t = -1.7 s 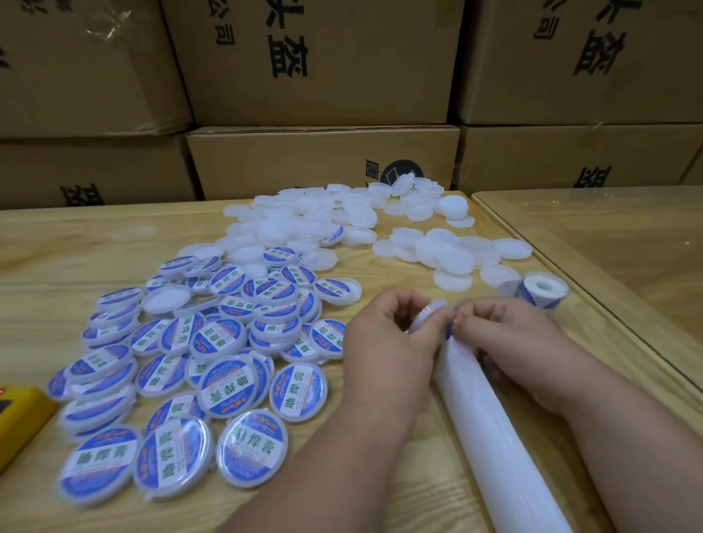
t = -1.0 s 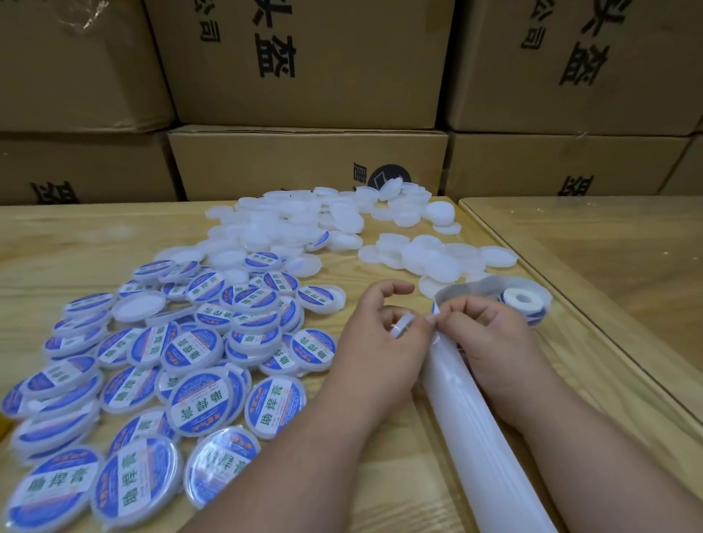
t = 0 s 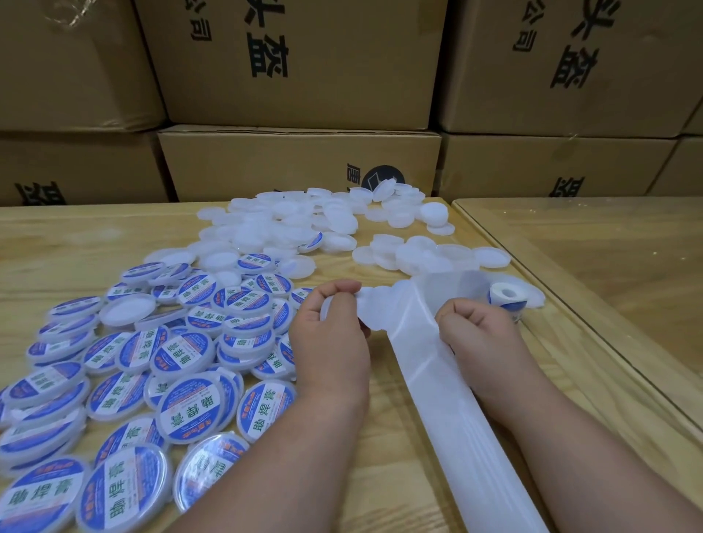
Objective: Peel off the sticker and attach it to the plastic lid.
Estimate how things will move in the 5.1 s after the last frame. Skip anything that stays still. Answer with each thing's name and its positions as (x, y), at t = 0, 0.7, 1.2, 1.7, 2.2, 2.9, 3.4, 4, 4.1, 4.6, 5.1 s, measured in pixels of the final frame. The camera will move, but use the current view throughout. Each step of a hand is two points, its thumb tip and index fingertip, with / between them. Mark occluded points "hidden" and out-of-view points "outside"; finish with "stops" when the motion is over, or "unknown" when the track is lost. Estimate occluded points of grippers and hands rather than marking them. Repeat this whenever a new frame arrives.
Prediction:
translucent round plastic lid: (328, 308) (312, 311) (332, 308) (357, 309) (424, 336) (417, 334) (412, 332) (407, 329) stops
sticker roll with white backing strip: (437, 379) (426, 382) (439, 388) (449, 386) (462, 386) (473, 387) (468, 393) (460, 396) (460, 396) (462, 400) (467, 402)
blue sticker with white tape scrap: (376, 307) (362, 306) (381, 308) (398, 310) (455, 332) (458, 324) (449, 324) (443, 316) (443, 316) (438, 322) (447, 318)
left hand: (352, 302)/(365, 284) (331, 302)/(341, 285) (356, 306)/(370, 288) (378, 304)/(390, 286) (465, 342)/(459, 314) (461, 324)/(455, 324) (443, 324)/(445, 318) (439, 312)/(445, 320) (436, 312)/(445, 320) (429, 320)/(446, 329) (439, 317)/(445, 325)
right hand: (443, 328)/(464, 342) (454, 329)/(474, 331) (424, 322)/(443, 341) (433, 298)/(464, 336) (459, 318)/(443, 323) (461, 319)/(455, 332) (448, 327)/(437, 333) (434, 326)/(434, 329) (433, 328)/(432, 329) (436, 334)/(432, 337) (445, 328)/(441, 334)

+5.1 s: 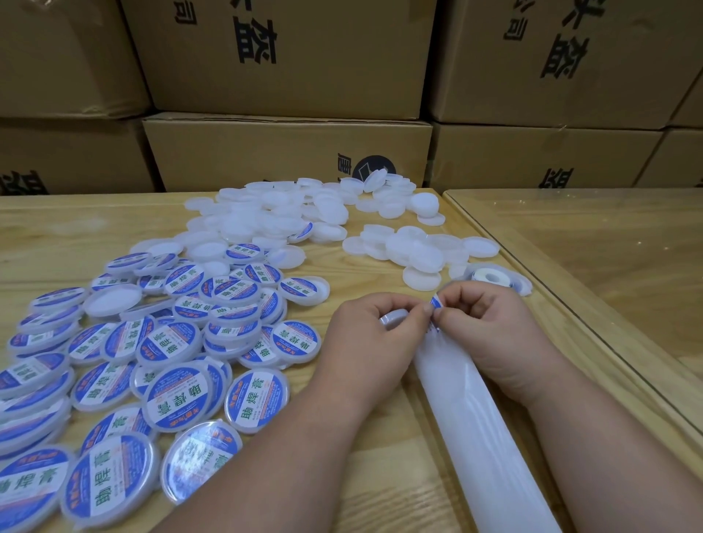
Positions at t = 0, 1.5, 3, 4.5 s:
translucent round plastic lid: (393, 319) (398, 324) (303, 292) (411, 333)
sticker roll with white backing strip: (454, 387) (460, 387) (474, 376) (478, 379)
blue sticker with white tape scrap: (435, 306) (429, 313) (350, 260) (432, 333)
left hand: (427, 304)/(433, 313) (451, 321)/(444, 298) (317, 273)/(324, 260) (425, 323)/(441, 315)
right hand: (432, 316)/(429, 322) (427, 299)/(431, 314) (479, 328)/(506, 324) (445, 286)/(471, 319)

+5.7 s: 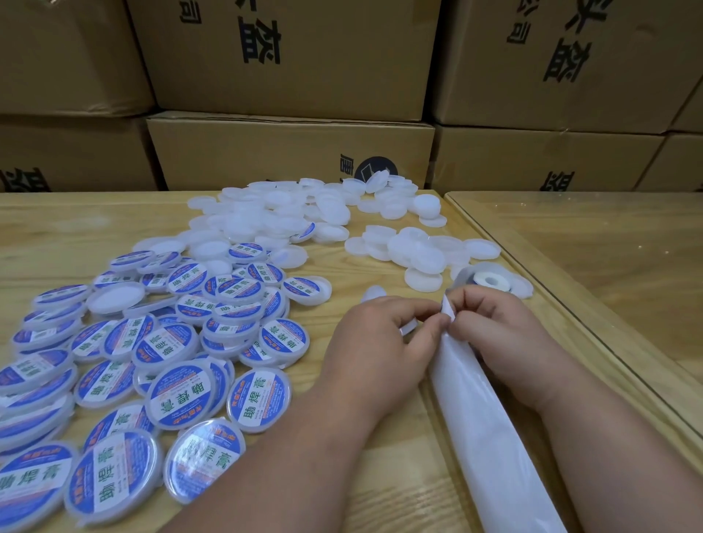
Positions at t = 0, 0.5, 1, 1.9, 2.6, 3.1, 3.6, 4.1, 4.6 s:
translucent round plastic lid: (408, 326) (395, 318) (373, 306) (365, 309) (394, 304) (403, 310) (404, 311) (388, 298) (394, 307)
sticker roll with white backing strip: (467, 385) (472, 383) (484, 378) (474, 396) (474, 396) (474, 396) (474, 396) (474, 396) (473, 385)
round blue sticker: hidden (436, 312) (412, 298) (418, 289) (438, 277) (408, 312) (406, 311) (389, 299) (395, 307)
left hand: (443, 316)/(448, 307) (435, 311)/(430, 291) (394, 289)/(410, 283) (391, 289)/(414, 288) (378, 284)/(401, 266) (386, 305)/(415, 279) (395, 309)/(419, 281) (404, 307)/(398, 264) (382, 265)/(401, 275)
right hand: (448, 327)/(447, 332) (442, 330)/(418, 325) (464, 332)/(429, 305) (442, 300)/(436, 273) (453, 285)/(459, 266) (430, 308)/(430, 289) (428, 305)/(434, 288) (447, 283)/(427, 275) (506, 285)/(487, 283)

